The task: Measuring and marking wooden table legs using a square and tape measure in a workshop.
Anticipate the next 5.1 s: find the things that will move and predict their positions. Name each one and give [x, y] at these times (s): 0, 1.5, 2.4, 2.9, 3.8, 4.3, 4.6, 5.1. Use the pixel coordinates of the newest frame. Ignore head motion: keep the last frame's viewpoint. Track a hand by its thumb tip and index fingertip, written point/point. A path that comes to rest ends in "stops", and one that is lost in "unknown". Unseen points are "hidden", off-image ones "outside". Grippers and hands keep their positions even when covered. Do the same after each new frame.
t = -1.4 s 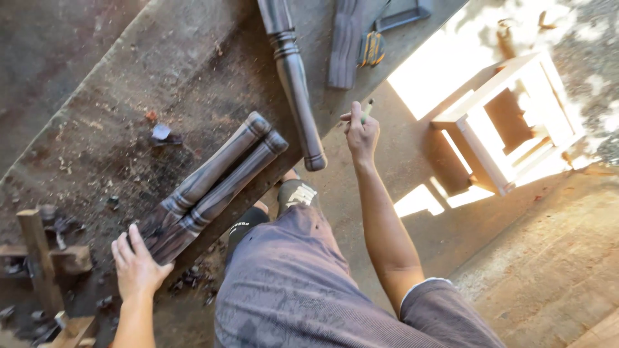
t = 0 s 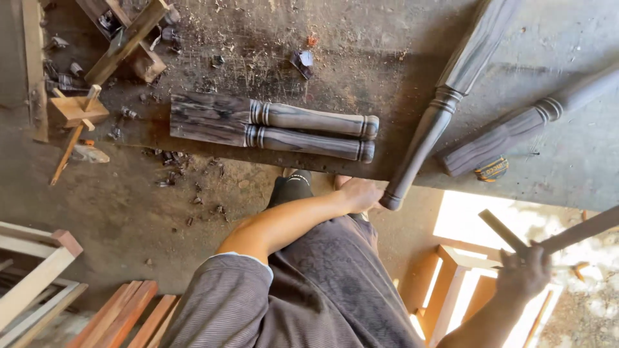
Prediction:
metal try square: [546, 244] [371, 135] [567, 172] stops
turned dark wooden leg: [448, 95] [448, 95] [448, 95] [448, 95] [418, 127] [298, 73] [249, 78] [257, 95]
turned dark wooden leg: [266, 114] [245, 128] [255, 123] stops
turned dark wooden leg: [264, 137] [243, 151] [252, 146] stops
light green marker pen: hidden [377, 186] [400, 164] [413, 151] [422, 204] [359, 136] [317, 106] [312, 96]
left hand: [380, 208]/[374, 199] [190, 126]/[160, 135] [312, 149]/[308, 140] [316, 145]/[314, 141] [275, 30]/[263, 18] [253, 54]/[273, 56] [198, 88]/[201, 80] [178, 99]/[175, 88]
right hand: [539, 248]/[536, 244] [367, 175]/[374, 162] [537, 183]/[551, 180] [397, 153]/[422, 151] [392, 209]/[404, 195] [365, 136]/[360, 104] [324, 105]/[314, 84] [314, 109]/[304, 89]

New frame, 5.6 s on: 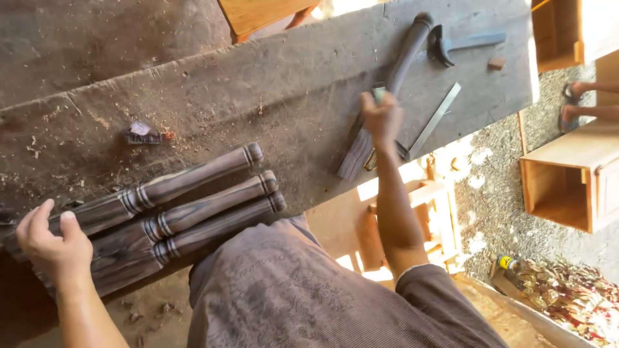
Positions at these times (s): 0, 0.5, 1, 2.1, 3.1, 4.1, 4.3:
turned dark wooden leg: [140, 197] [142, 193] [142, 193] [142, 193] [123, 170] [135, 182] [135, 182]
turned dark wooden leg: [390, 89] [391, 90] [384, 81] [215, 135] [171, 142] [110, 159] [104, 161]
light green marker pen: [379, 95] [384, 87] [387, 67] [230, 118] [190, 132] [130, 139] [131, 136]
left hand: [68, 226]/[56, 213] [79, 253]/[63, 243] [295, 159]/[283, 129] outside outside outside outside
right hand: [365, 93]/[375, 101] [400, 84]/[385, 68] [410, 88]/[404, 75] [241, 150]/[240, 134] [188, 175]/[183, 142] [151, 164]/[132, 137] [142, 158]/[128, 136]

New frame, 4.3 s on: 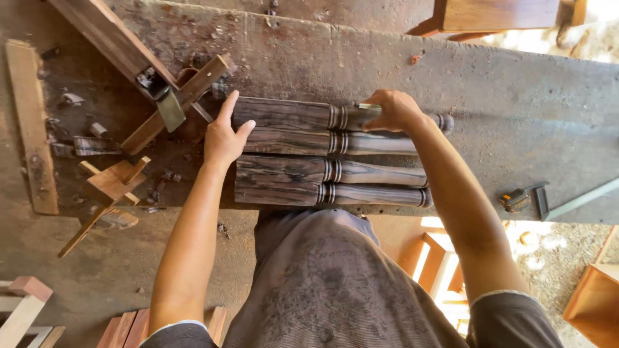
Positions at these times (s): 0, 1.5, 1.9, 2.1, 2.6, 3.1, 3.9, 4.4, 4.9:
turned dark wooden leg: [340, 143] [338, 153] stops
turned dark wooden leg: [340, 117] [340, 128] [342, 129] [344, 128] [344, 130] [345, 128] [344, 129] stops
light green marker pen: [368, 106] [458, 139] [462, 142] [468, 142] [464, 144] [466, 144] [466, 143] [463, 144] [457, 150]
left hand: [252, 122]/[234, 90] [249, 129]/[240, 123] [252, 131]/[245, 125] [254, 132]/[246, 125] [256, 134]/[243, 129] [255, 134]/[245, 128] [255, 135]/[242, 130] [255, 137]/[245, 132] [256, 154]/[243, 140]
right hand: [366, 128]/[363, 104] [447, 143]/[453, 132] [450, 144]/[453, 133] [453, 145]/[453, 134] [450, 145]/[448, 134] [450, 144]/[449, 134] [450, 144]/[449, 135] [448, 148]/[447, 138] [445, 152]/[444, 148]

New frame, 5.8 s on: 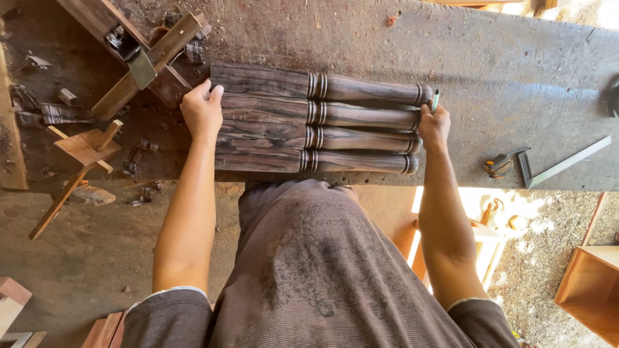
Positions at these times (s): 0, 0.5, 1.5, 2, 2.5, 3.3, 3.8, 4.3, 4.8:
light green marker pen: [435, 101] [437, 102] [456, 113] [390, 147] [406, 154] [443, 128] [439, 100] [439, 106] [443, 94]
left hand: [219, 86]/[204, 79] [223, 89]/[208, 78] [207, 89]/[197, 75] [253, 68]/[243, 55] [214, 107]/[191, 93] [248, 102]/[217, 82] [279, 104]/[262, 62] [225, 87]/[186, 75] [221, 74]/[212, 71]
right hand: [424, 105]/[423, 108] [424, 107]/[422, 100] [440, 113]/[443, 105] [388, 139]/[382, 140] [400, 143]/[397, 141] [429, 128]/[441, 114] [426, 107]/[424, 94] [426, 112]/[427, 100] [428, 99]/[427, 85]

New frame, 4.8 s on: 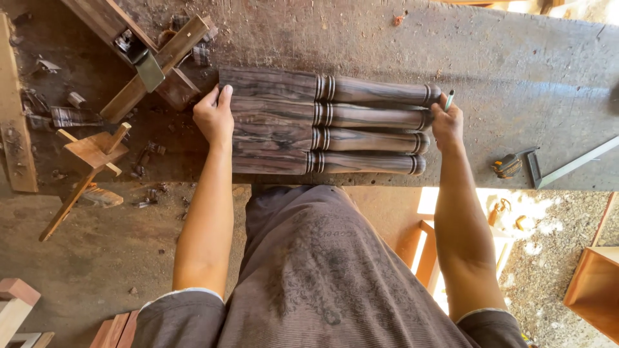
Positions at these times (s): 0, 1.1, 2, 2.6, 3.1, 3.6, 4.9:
turned dark wooden leg: [323, 139] [323, 139] [322, 138] [302, 133] stops
light green marker pen: [449, 101] [439, 121] [436, 125] [447, 152] [433, 168] [456, 201] [423, 178]
left hand: [227, 86]/[219, 82] [231, 117]/[223, 115] [228, 116]/[217, 117] [214, 143]/[204, 136] [212, 152]/[189, 148] [288, 191]/[266, 187] [226, 152]/[199, 141]
right hand: [433, 106]/[432, 91] [426, 124]/[422, 125] [424, 132]/[421, 131] [434, 149]/[435, 142] [425, 162]/[421, 154] [451, 194]/[441, 188] [411, 170]/[409, 159]

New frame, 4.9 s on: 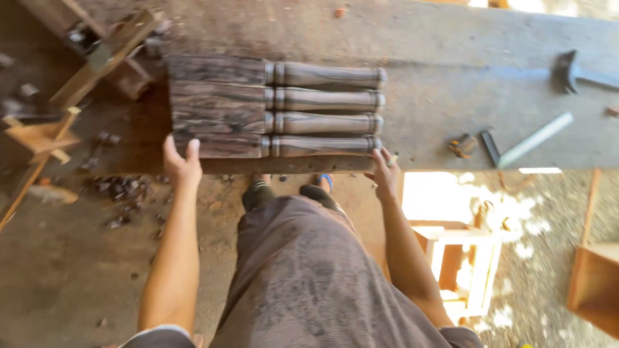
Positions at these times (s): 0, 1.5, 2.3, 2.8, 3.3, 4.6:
turned dark wooden leg: [274, 146] [235, 193] [235, 193] [235, 193] hidden hidden
light green marker pen: [392, 160] hidden outside outside hidden outside
left hand: [196, 141]/[172, 133] [242, 217]/[244, 214] outside unknown

